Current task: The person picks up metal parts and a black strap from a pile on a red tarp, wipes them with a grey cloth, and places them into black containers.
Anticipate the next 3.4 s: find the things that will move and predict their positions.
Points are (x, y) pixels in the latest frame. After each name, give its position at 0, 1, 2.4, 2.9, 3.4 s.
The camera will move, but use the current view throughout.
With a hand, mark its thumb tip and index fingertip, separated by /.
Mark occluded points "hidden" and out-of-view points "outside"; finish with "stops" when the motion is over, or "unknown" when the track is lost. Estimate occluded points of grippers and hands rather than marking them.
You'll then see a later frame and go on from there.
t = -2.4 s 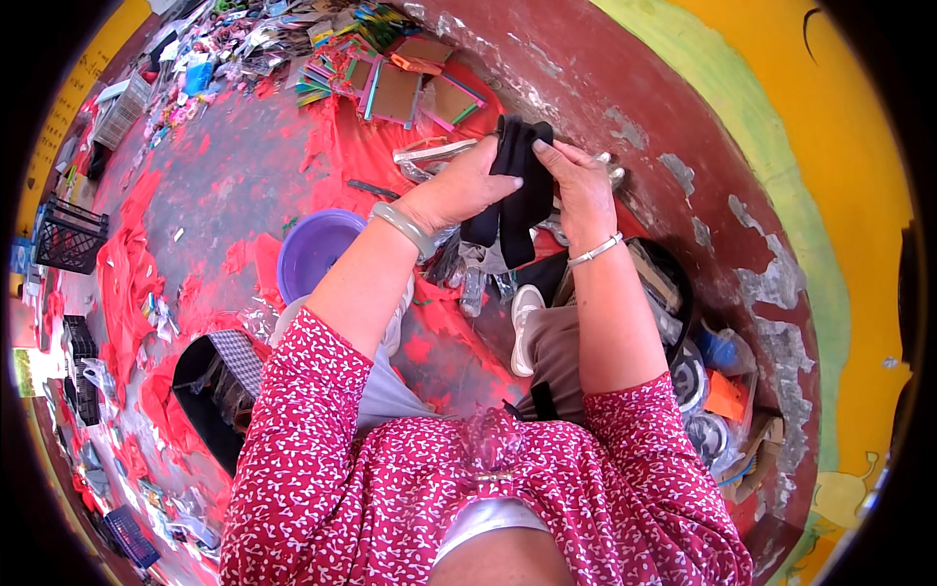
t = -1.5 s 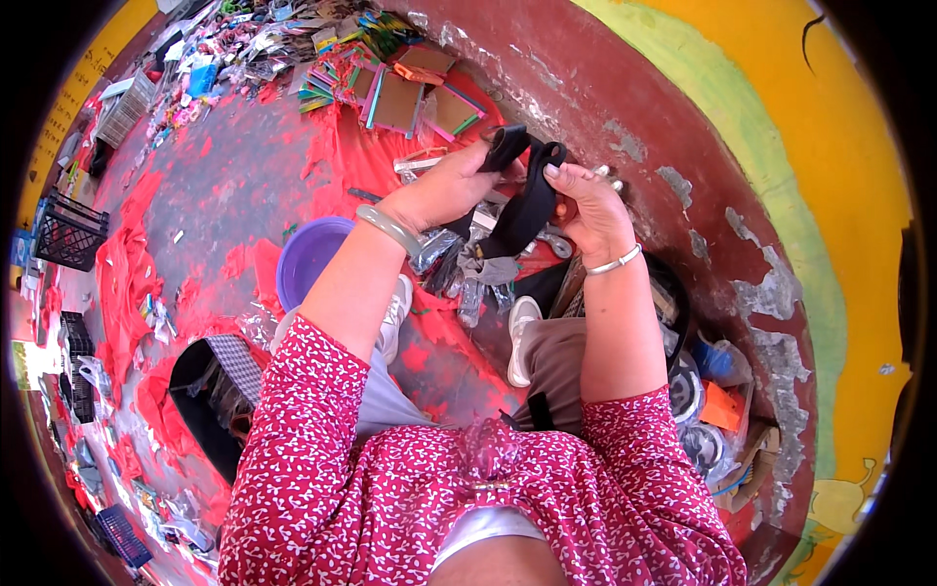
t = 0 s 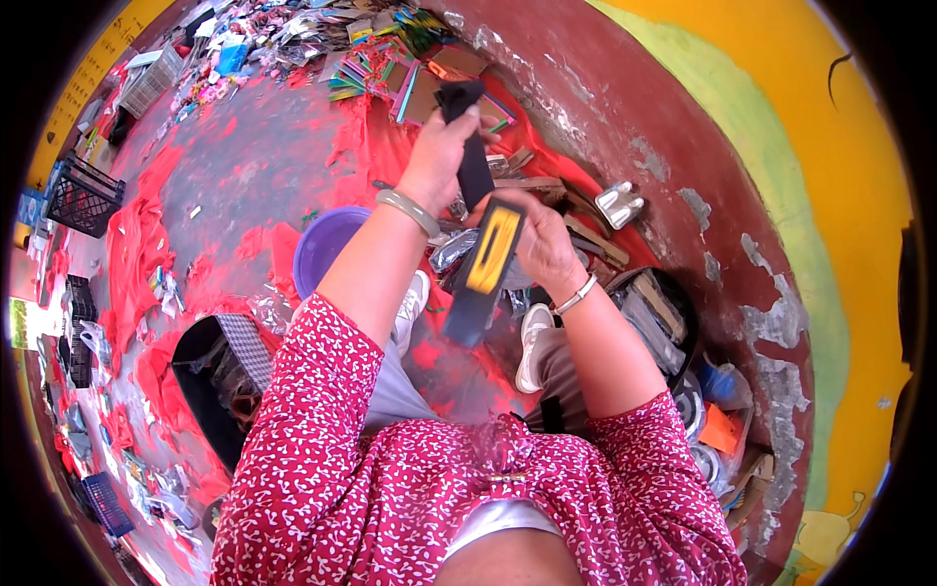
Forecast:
black strap belt: (480, 198) (509, 169) hidden (252, 422) (213, 381)
left hand: (475, 111)/(479, 108) (523, 147)/(527, 151) (316, 363)/(278, 321) (276, 435)/(262, 421) (199, 395)/(199, 384)
right hand: (500, 214)/(487, 202) (524, 192)/(508, 214) (335, 323)/(318, 313) (252, 421)/(229, 420) (363, 348)/(332, 320)

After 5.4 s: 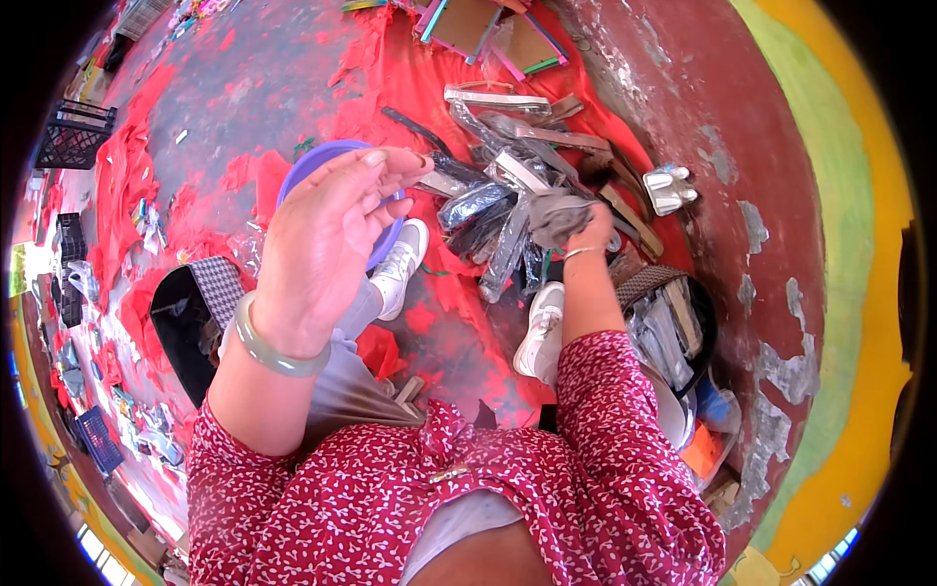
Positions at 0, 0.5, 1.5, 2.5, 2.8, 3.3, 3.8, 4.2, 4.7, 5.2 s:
grey cloth: (558, 217) (566, 199) (559, 326) (703, 264) (604, 253) (594, 226) (596, 244) (589, 258) (617, 219) (544, 193)
white belt in clear plastic sleeve: (520, 173) (526, 163) (464, 365) (506, 479) (487, 562) (451, 573) (478, 509) (467, 550) (482, 545) (462, 492)
left hand: (387, 150)/(428, 156) (411, 175)/(444, 182) (516, 174)/(542, 142) (571, 231)/(586, 187) (581, 293)/(608, 250) (577, 299)/(593, 254) (580, 265)/(594, 224) (569, 268)/(593, 234) (570, 255)/(595, 210) (577, 242)/(580, 199)
right hand: (606, 216)/(599, 213) (528, 199)/(538, 171) (561, 241)/(543, 205) (743, 254)/(738, 188) (588, 283)/(612, 182) (638, 170)/(615, 199) (635, 216)/(620, 160) (638, 180)/(630, 181) (655, 173)/(628, 166) (577, 198)/(598, 141)

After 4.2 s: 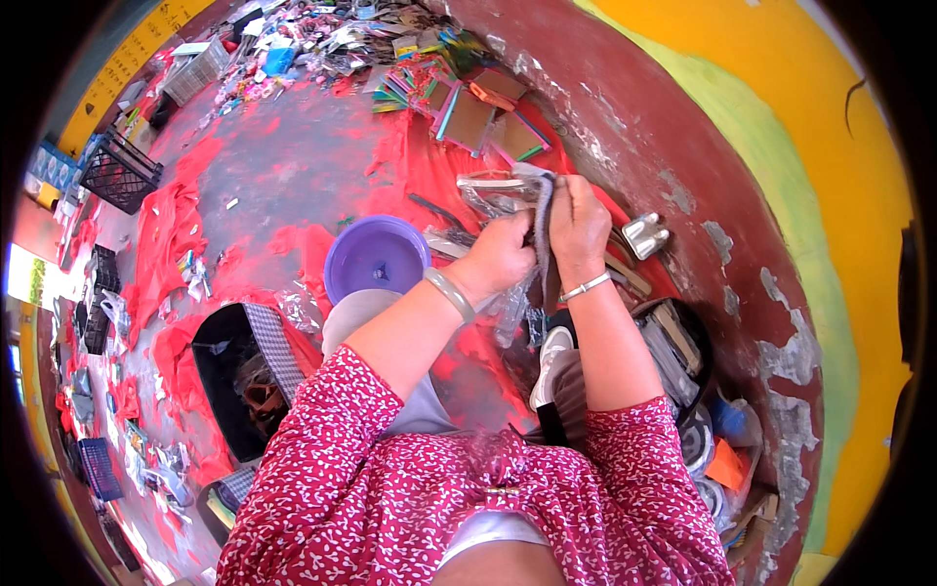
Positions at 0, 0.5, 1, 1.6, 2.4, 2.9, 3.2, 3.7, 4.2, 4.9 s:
grey cloth: (545, 227) (559, 209) (511, 192) (551, 211) (538, 207) (544, 224) (539, 237) (521, 247) (500, 274) (504, 261)
white belt in clear plastic sleeve: (490, 296) (498, 294) (482, 301) (503, 298) (510, 293) (512, 222) (515, 244) (496, 246) (461, 230) (440, 212)
left hand: (541, 249)/(551, 226) (540, 241)/(550, 213) (540, 227)/(538, 205) (534, 226)/(531, 198) (538, 218)/(543, 186) (525, 195)/(523, 173) (500, 169)/(527, 165) (493, 167)/(513, 172) (428, 157)/(453, 157) (367, 151)/(385, 150)
right hand: (563, 182)/(561, 186) (577, 180)/(562, 182) (532, 198)/(536, 166) (576, 177)/(566, 166) (588, 175)/(555, 166) (574, 178)/(539, 173) (532, 186)/(519, 191) (499, 217)/(493, 206) (470, 253)/(466, 247) (504, 285)/(497, 269)

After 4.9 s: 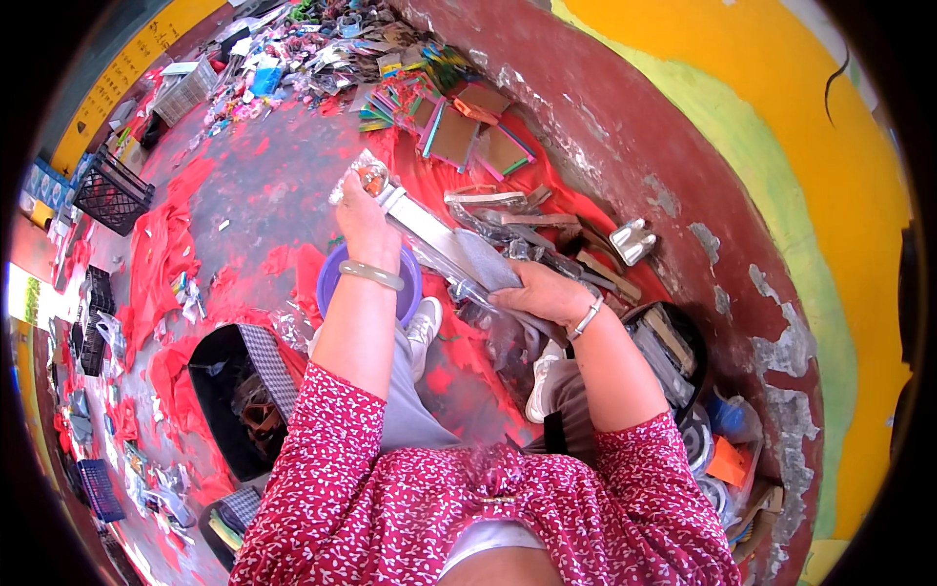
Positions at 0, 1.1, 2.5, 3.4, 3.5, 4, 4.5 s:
grey cloth: (490, 275) (481, 275) (523, 204) (518, 216) (517, 209) (488, 227) (521, 228)
white belt in clear plastic sleeve: (426, 230) (428, 232) (489, 203) (476, 195) (478, 196) (446, 191) (436, 176)
left hand: (353, 172)/(371, 170) (363, 177)/(381, 174) (483, 190)/(502, 187) (450, 183)/(469, 176) (469, 192)/(490, 187) (410, 166)/(435, 158) (373, 150)/(406, 142)
right hand: (492, 298)/(485, 283) (481, 292)/(485, 276) (503, 214)/(509, 199) (490, 236)/(506, 238) (495, 226)/(506, 232) (478, 245)/(502, 239) (515, 240)/(509, 230)

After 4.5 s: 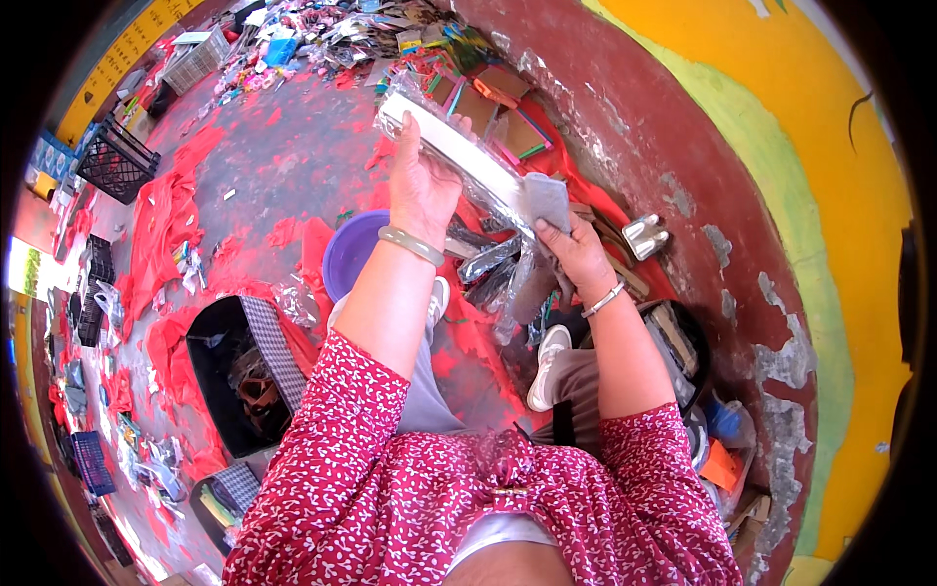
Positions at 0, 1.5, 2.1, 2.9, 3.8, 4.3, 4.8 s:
grey cloth: (545, 212) (545, 218) (537, 223) (567, 223) (618, 198) (596, 209) (596, 206)
white belt in clear plastic sleeve: (463, 152) (517, 180) (516, 192) (496, 180) (546, 255) (561, 231) (563, 227)
left hand: (400, 120)/(434, 115) (511, 163)/(514, 151) (519, 183)/(526, 172) (494, 156)/(491, 145) (567, 240)/(571, 206) (557, 243)/(564, 210) (557, 246)/(568, 213)
right hand: (539, 224)/(532, 214) (535, 216)/(532, 214) (524, 206)/(515, 203) (570, 201)/(557, 212) (642, 169)/(631, 156) (608, 174)/(616, 165) (602, 178)/(603, 167)

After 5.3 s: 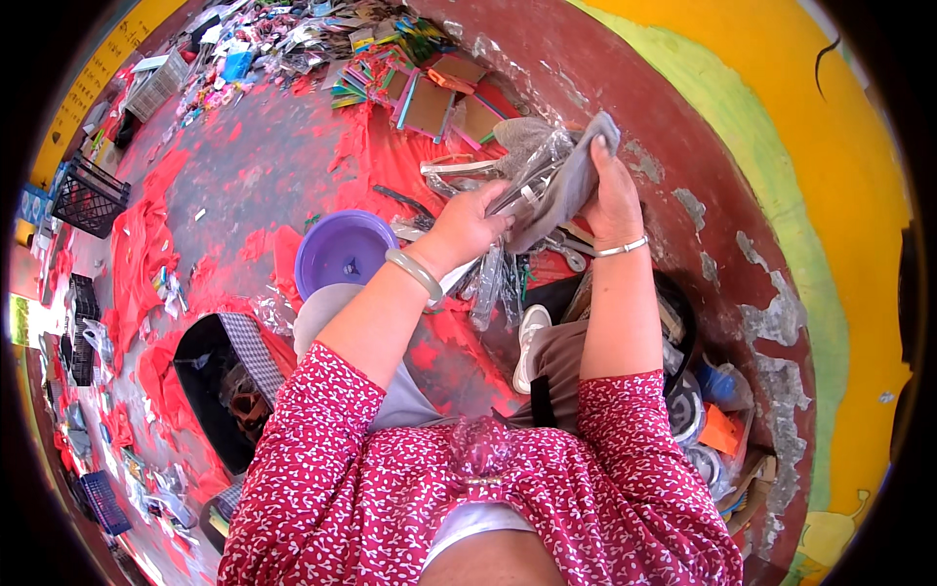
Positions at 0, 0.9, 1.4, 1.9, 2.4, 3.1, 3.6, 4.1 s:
grey cloth: (568, 183) (570, 177) (588, 169) (569, 192) (522, 176) (491, 200) (466, 228) (481, 240)
white belt in clear plastic sleeve: (509, 202) (497, 225) (505, 208) (514, 245) (494, 227) (491, 237) (446, 193) (418, 191)
left hand: (510, 221)/(519, 188) (518, 220)/(532, 194) (521, 207)/(526, 187) (537, 230)/(544, 213) (507, 207)/(518, 182) (470, 144)/(490, 151) (390, 125)/(419, 120) (322, 139)/(344, 122)
right hand: (583, 146)/(572, 132) (599, 140)/(580, 124) (646, 145)/(602, 124) (595, 148)/(567, 148) (527, 152)/(517, 148) (469, 205)/(464, 183) (451, 240)/(443, 222) (473, 252)/(465, 225)

